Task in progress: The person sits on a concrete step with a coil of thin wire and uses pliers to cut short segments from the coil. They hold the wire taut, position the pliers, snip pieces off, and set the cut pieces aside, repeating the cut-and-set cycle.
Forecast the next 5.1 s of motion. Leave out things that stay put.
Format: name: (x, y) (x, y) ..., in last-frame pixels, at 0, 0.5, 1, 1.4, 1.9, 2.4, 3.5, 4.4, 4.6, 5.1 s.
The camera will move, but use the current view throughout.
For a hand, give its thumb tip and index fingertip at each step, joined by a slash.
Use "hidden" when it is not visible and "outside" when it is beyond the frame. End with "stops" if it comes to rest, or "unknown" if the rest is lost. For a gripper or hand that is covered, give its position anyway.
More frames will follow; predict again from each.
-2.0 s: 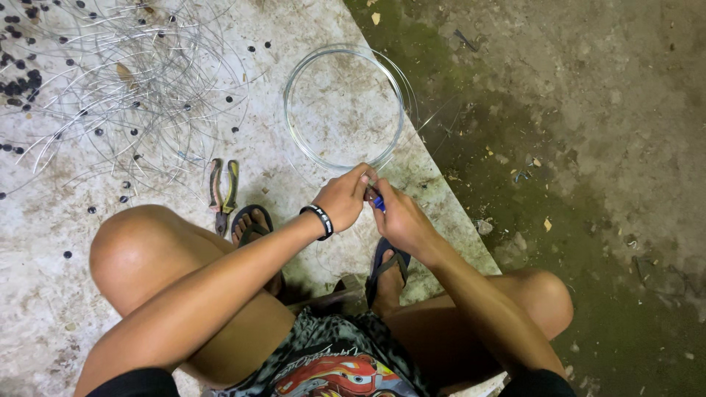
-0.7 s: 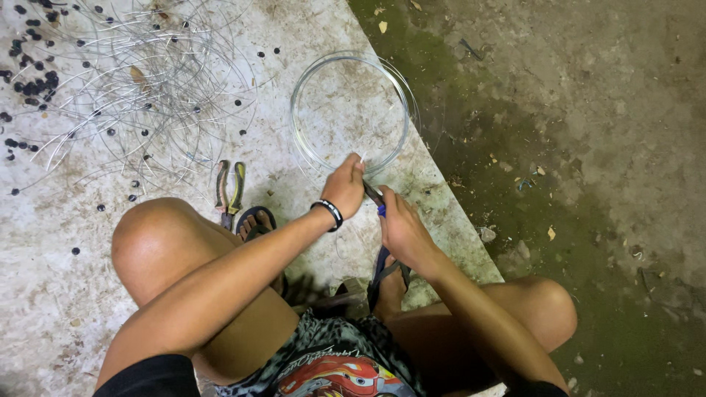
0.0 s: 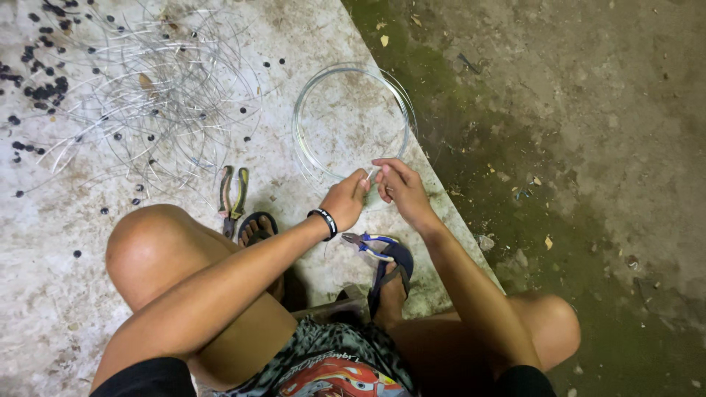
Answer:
thin wire strand: (372, 173) (368, 172) (361, 174) (351, 179) (349, 182) (345, 183) (377, 181) (377, 174) stops
left hand: (364, 179)/(366, 186) (301, 123)/(314, 126) (284, 83)/(293, 73) (343, 127)/(355, 131) (344, 122)/(353, 122) (337, 115)/(350, 120) (370, 189)/(372, 186) (371, 183)/(373, 180) (368, 181)/(363, 177) (368, 185)/(362, 179)
right hand: (386, 174)/(377, 170) (375, 171)/(369, 173) (360, 184)/(355, 185) (350, 204)/(347, 202) (349, 211)/(345, 211) (343, 211)/(340, 210) (385, 177)/(380, 176) (377, 179)/(371, 174) stops

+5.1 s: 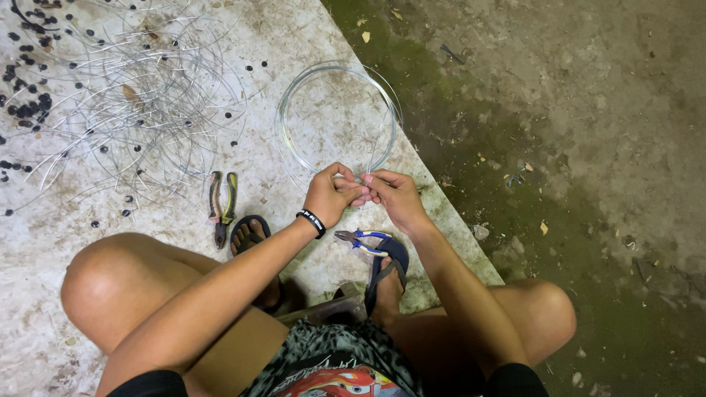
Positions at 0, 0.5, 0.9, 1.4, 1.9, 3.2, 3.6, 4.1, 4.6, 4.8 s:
thin wire strand: (367, 176) (368, 178) (366, 184) (367, 186) (369, 189) (372, 196) (370, 197) stops
left hand: (362, 188)/(355, 182) (364, 194)/(366, 185) (362, 192)/(366, 185) (366, 196)/(367, 187) (368, 202)/(366, 189) (373, 198)/(371, 186) (369, 198)/(368, 185) (367, 200)/(364, 189) stops
right hand: (368, 178)/(361, 178) (367, 183)/(366, 168) (366, 217)/(361, 172) (368, 212)/(362, 175) (368, 214)/(364, 178) (309, 263)/(323, 208) (384, 191)/(387, 184) (371, 207)/(369, 209) stops

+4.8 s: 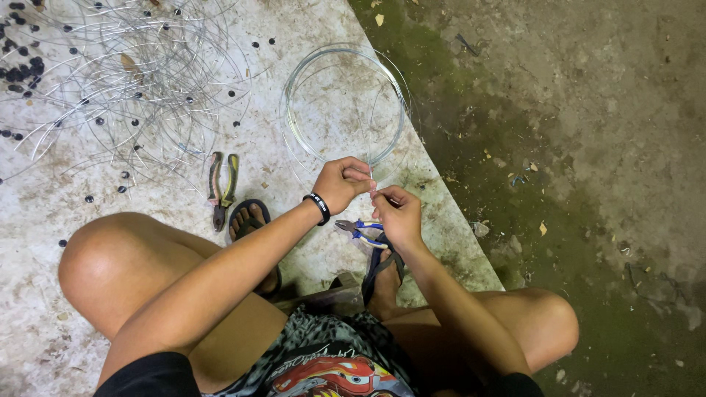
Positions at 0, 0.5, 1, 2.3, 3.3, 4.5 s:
thin wire strand: (372, 181) (371, 185) (365, 180) (351, 152) (382, 165) (371, 158)
left hand: (373, 186)/(369, 173) (372, 177)/(372, 170) (370, 158)/(371, 157) (347, 164)/(348, 166) (350, 173)/(347, 178) (363, 163)/(361, 163)
right hand: (373, 195)/(371, 199) (371, 197)/(370, 199) (361, 202)/(361, 203) (354, 156)/(355, 151) (418, 161)/(417, 166) (377, 163)/(380, 169)

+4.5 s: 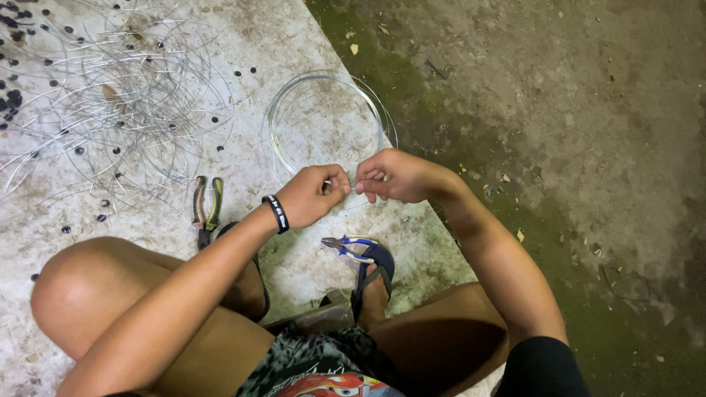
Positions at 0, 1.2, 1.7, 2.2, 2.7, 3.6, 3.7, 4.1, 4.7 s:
thin wire strand: (353, 186) (365, 196) (363, 201) (363, 206) (362, 207) (358, 206) (358, 208) (358, 209) (358, 201)
left hand: (346, 191)/(343, 191) (352, 194)/(348, 192) (346, 197)/(342, 197) (354, 204)/(351, 203) (351, 207)/(348, 204) (352, 208)/(350, 205) (352, 211)/(349, 208) (354, 212)/(350, 209) (346, 205)/(343, 203)
right hand: (359, 191)/(363, 196) (379, 195)/(376, 199) (385, 203)/(379, 206) (373, 211)/(369, 216) (372, 211)/(367, 217) (365, 213)/(362, 216) (363, 214)/(360, 217) (363, 211)/(361, 207) (352, 268)/(352, 244)

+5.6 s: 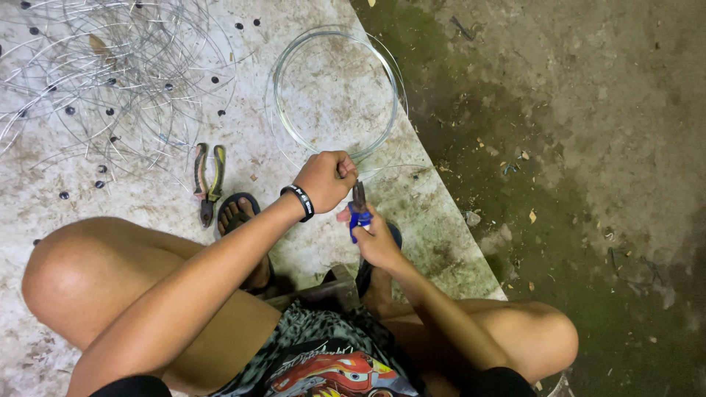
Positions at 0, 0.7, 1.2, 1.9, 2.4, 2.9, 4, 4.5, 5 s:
blue-handled pliers: (360, 212) (369, 190) (368, 190) (366, 191) (368, 189) (369, 191) (368, 190) (359, 185) (351, 185)
left hand: (353, 175)/(349, 175) (352, 173)/(348, 174) (354, 174)/(350, 173) (353, 176)/(349, 175) (353, 175)/(350, 174) (355, 177)/(352, 177) (344, 155)/(339, 149) (344, 160)/(347, 151) (349, 168)/(349, 162)
right hand: (353, 226)/(347, 211) (364, 207)/(356, 191) (362, 204)/(354, 192) (361, 204)/(352, 193) (363, 204)/(354, 192) (360, 204)/(354, 193) (347, 201)/(359, 204) (344, 197)/(356, 200) (339, 194)/(344, 187)

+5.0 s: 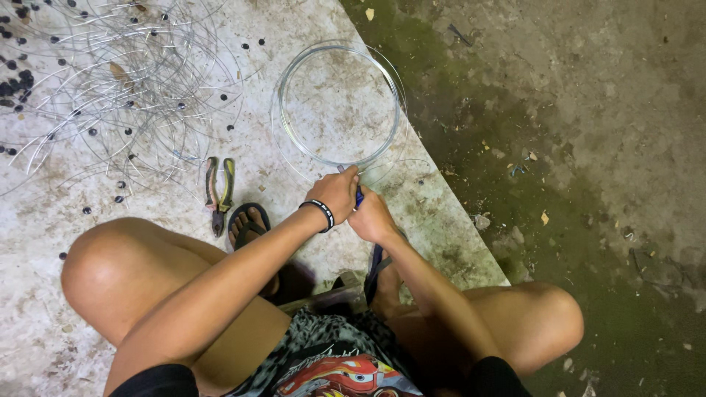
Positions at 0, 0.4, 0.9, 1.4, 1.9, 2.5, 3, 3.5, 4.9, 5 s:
blue-handled pliers: (359, 195) (355, 194) (347, 230) (351, 216) stops
thin wire strand: hidden hidden hidden (368, 154) (377, 149) (382, 142) (386, 143) (381, 150) (364, 150) (364, 150)
left hand: (356, 179)/(356, 173) (353, 177)/(354, 171) (344, 167)/(347, 165) (348, 165)/(350, 164) (330, 156)/(336, 151) (153, 31)/(160, 25) (337, 136)/(352, 138) (360, 151)/(363, 149) (340, 139)/(329, 132) (338, 139)/(330, 132)
right hand: (348, 204)/(352, 198) (348, 205)/(351, 191) (347, 236)/(355, 219) (384, 156)/(378, 144) (394, 150)/(386, 145) (398, 145)/(393, 139) (402, 141)/(396, 136) (395, 151)/(392, 146) (378, 160)/(370, 152) (377, 161)/(370, 154)

